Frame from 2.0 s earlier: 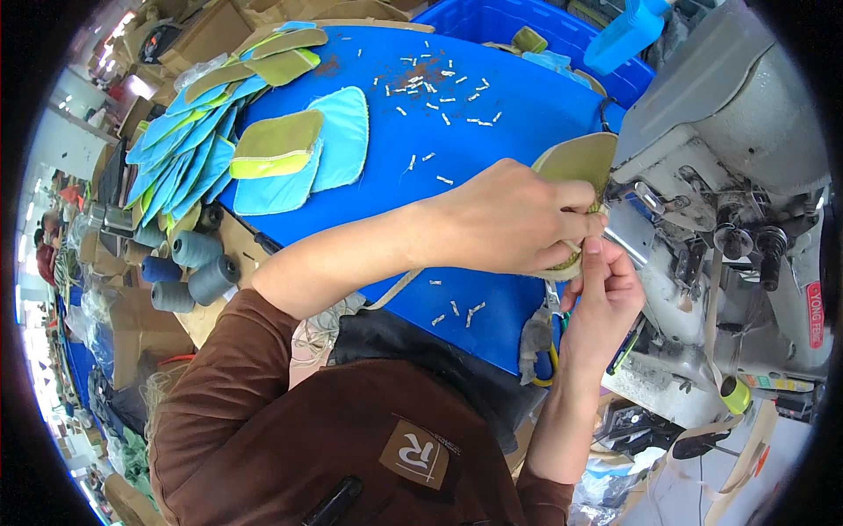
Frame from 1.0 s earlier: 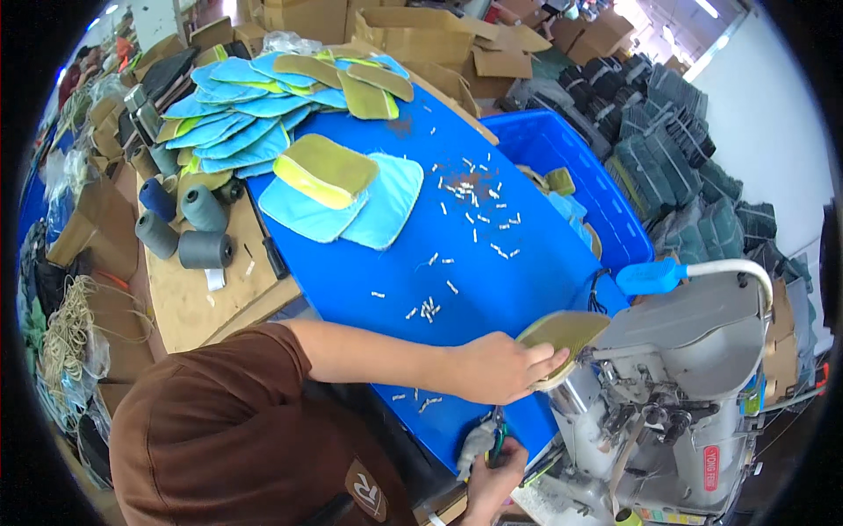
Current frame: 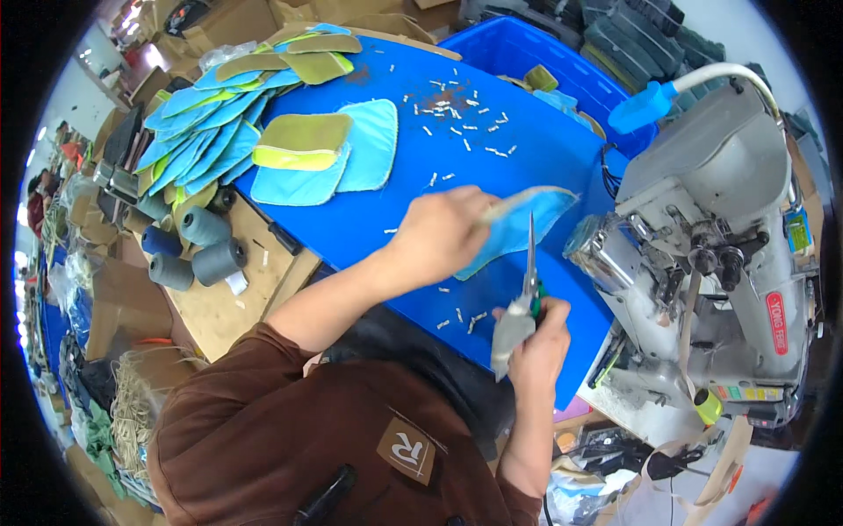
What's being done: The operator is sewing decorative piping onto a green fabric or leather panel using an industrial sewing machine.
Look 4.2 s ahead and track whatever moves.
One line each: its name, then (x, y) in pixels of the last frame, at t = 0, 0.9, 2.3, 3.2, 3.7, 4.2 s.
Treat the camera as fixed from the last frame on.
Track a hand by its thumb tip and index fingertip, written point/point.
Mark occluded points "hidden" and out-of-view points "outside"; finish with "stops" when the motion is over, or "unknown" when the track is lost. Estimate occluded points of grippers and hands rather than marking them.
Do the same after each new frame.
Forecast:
green mesh panel with blue backing: (514, 226) (447, 287) hidden hidden hidden hidden
scissors with green and yellow handles: (529, 296) (601, 366) (560, 316) stops
beige piping strip: hidden hidden (508, 285) (489, 258) (472, 251) (457, 237)
left hand: (483, 224)/(495, 205) (414, 188)/(421, 222) (592, 205)/(590, 223) (471, 210)/(488, 213) (457, 156)/(470, 174) (431, 129)/(450, 144)
right hand: (501, 314)/(543, 307) (569, 290)/(551, 316) (553, 329)/(582, 319) (499, 270)/(485, 270) (478, 322)/(478, 326) (451, 328)/(470, 297)

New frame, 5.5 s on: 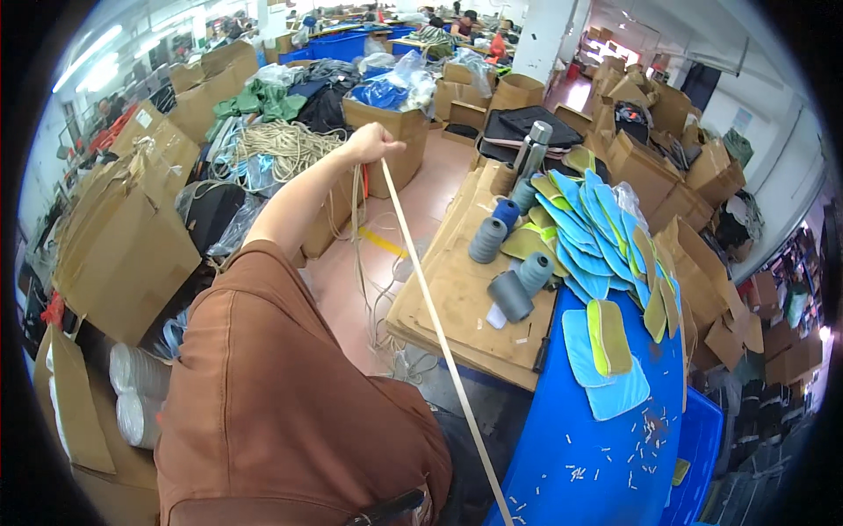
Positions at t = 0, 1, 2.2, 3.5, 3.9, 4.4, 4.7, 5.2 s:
green mesh panel with blue backing: (609, 337) (609, 337) (562, 466) outside outside (620, 524) outside (588, 524)
beige piping strip: (437, 329) (473, 483) (501, 501) outside (554, 525) outside (548, 521) (536, 525)
left hand: (400, 146)/(375, 153) (495, 125)/(493, 113) (570, 461)/(595, 460) outside outside outside/(577, 523) outside outside

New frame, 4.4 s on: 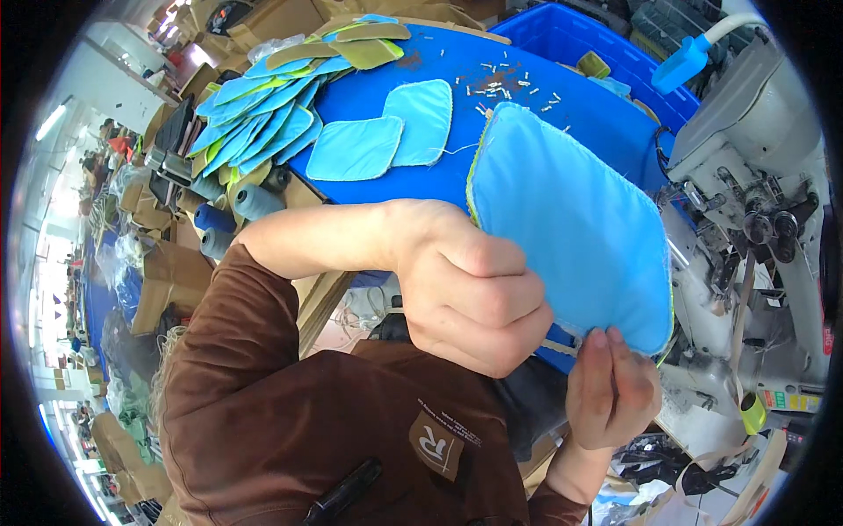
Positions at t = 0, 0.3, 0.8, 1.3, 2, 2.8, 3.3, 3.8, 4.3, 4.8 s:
green mesh panel with blue backing: (573, 224) (605, 287) (549, 265) (549, 234) (577, 227) (589, 208) (617, 202) (614, 212) (623, 198) (622, 202)
beige piping strip: (556, 346) (492, 337) (500, 343) (503, 335) (541, 319) (552, 299) (464, 297) (547, 279) (579, 325) (549, 321)
left hand: (515, 318)/(511, 307) (558, 286)/(576, 269) (608, 255)/(606, 243) (606, 245)/(606, 237) (633, 215)/(633, 202) (657, 193)/(668, 192) (599, 279)/(625, 249) (496, 330)/(492, 342) (612, 270)/(641, 253) (613, 288)/(635, 272)
right hand: (588, 340)/(592, 335) (604, 312)/(610, 306) (610, 292)/(623, 285) (598, 292)/(605, 293) (632, 250)/(623, 258) (653, 225)/(637, 237) (648, 260)/(633, 249) (548, 300)/(557, 287) (544, 357)/(528, 344) (625, 271)/(625, 273)

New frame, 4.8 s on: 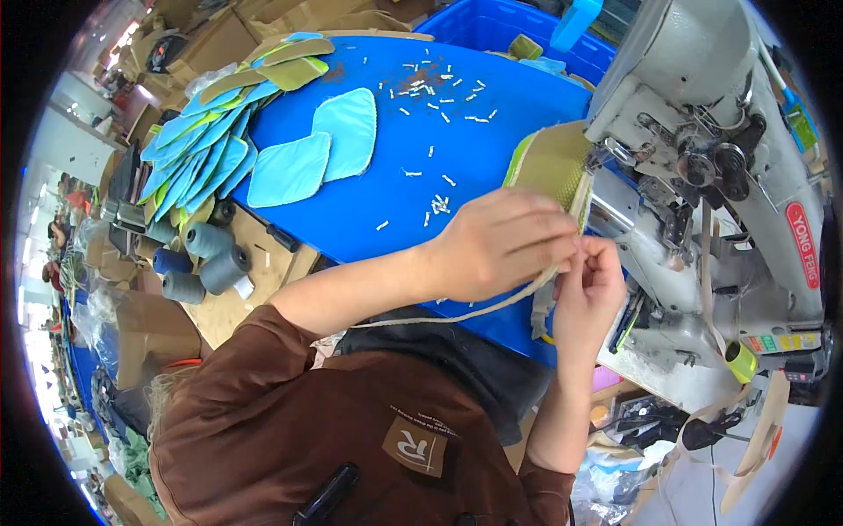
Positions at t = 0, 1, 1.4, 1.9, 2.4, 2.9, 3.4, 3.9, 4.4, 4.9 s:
green mesh panel with blue backing: (551, 174) (560, 164) (561, 162) (558, 166) (556, 169) (563, 166) (562, 155) (558, 154) (563, 153) (537, 244)
beige piping strip: (494, 308) (487, 260) (472, 270) (478, 268) (472, 271) (482, 281) (481, 273) (472, 269) (477, 258) (481, 262)
left hand: (554, 263)/(572, 243) (556, 215)/(570, 194) (550, 224)/(568, 209) (554, 226)/(575, 209) (559, 224)/(568, 212) (558, 232)/(570, 216) (559, 216)/(577, 206) (548, 221)/(566, 209) (554, 206)/(579, 197) (556, 211)/(576, 199)
right hand: (567, 243)/(568, 246) (527, 205)/(530, 214) (536, 219)/(541, 220) (563, 217)/(559, 215) (571, 218)/(563, 227) (572, 218)/(562, 219) (559, 211)/(554, 207) (542, 215)/(544, 215) (555, 211)/(552, 222) (568, 210)/(563, 214)

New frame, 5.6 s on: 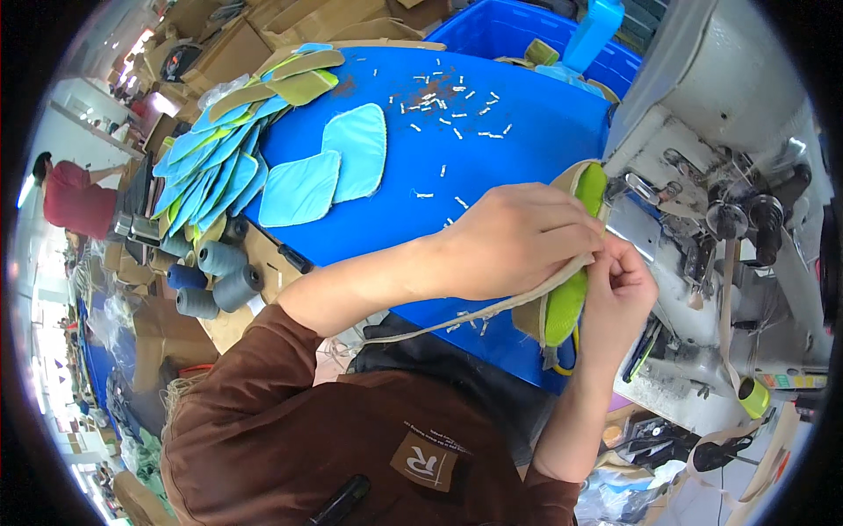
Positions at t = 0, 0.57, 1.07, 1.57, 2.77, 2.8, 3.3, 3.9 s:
green mesh panel with blue backing: (560, 283) (580, 197) (582, 185) (584, 181) (573, 179) (572, 178) (564, 191) (562, 193)
left hand: (576, 255)/(592, 247) (567, 271)/(587, 261) (566, 263)/(587, 255) (568, 246)/(584, 235) (561, 255)/(581, 242) (560, 255)/(582, 242) (567, 269)/(587, 247) (564, 269)/(584, 253)
right hand: (595, 240)/(588, 235) (596, 249)/(593, 254) (597, 243)/(590, 245) (579, 240)/(575, 238) (563, 252)/(563, 256) (564, 252)/(563, 257) (589, 240)/(577, 244) (588, 240)/(578, 250)

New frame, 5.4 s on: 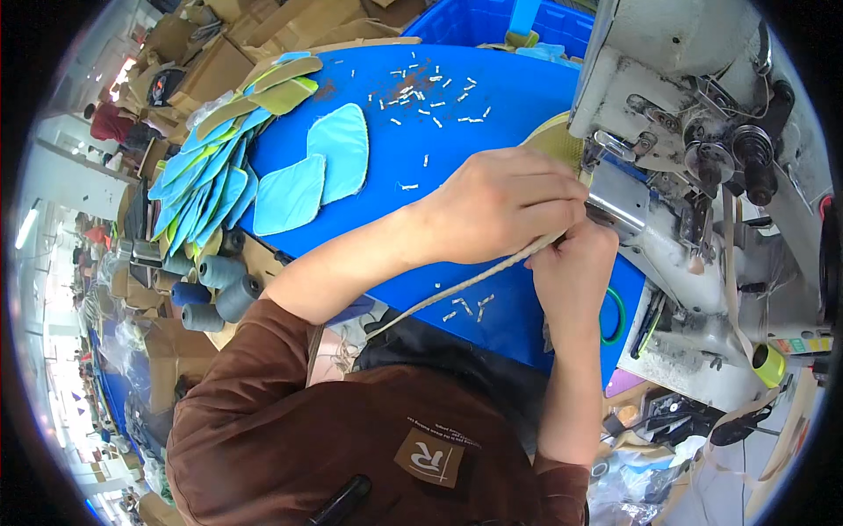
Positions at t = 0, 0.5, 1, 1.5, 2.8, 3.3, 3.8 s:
green mesh panel with blue backing: (556, 151) (552, 143) (550, 147) (549, 158) (541, 265) (527, 230) (535, 215)
beige piping strip: (477, 279) (475, 274) (471, 278) (473, 280) (461, 298) (463, 299) (476, 294)
left hand: (552, 228)/(571, 212) (550, 214)/(575, 203) (547, 217)/(568, 207) (550, 219)/(574, 211) (582, 235)/(573, 223) (554, 235)/(568, 221) (564, 235)/(581, 222)
right hand: (535, 225)/(542, 227) (547, 219)/(549, 221) (555, 221)/(557, 231) (566, 218)/(568, 223) (581, 228)/(585, 222) (567, 237)/(561, 237) (571, 231)/(569, 219)

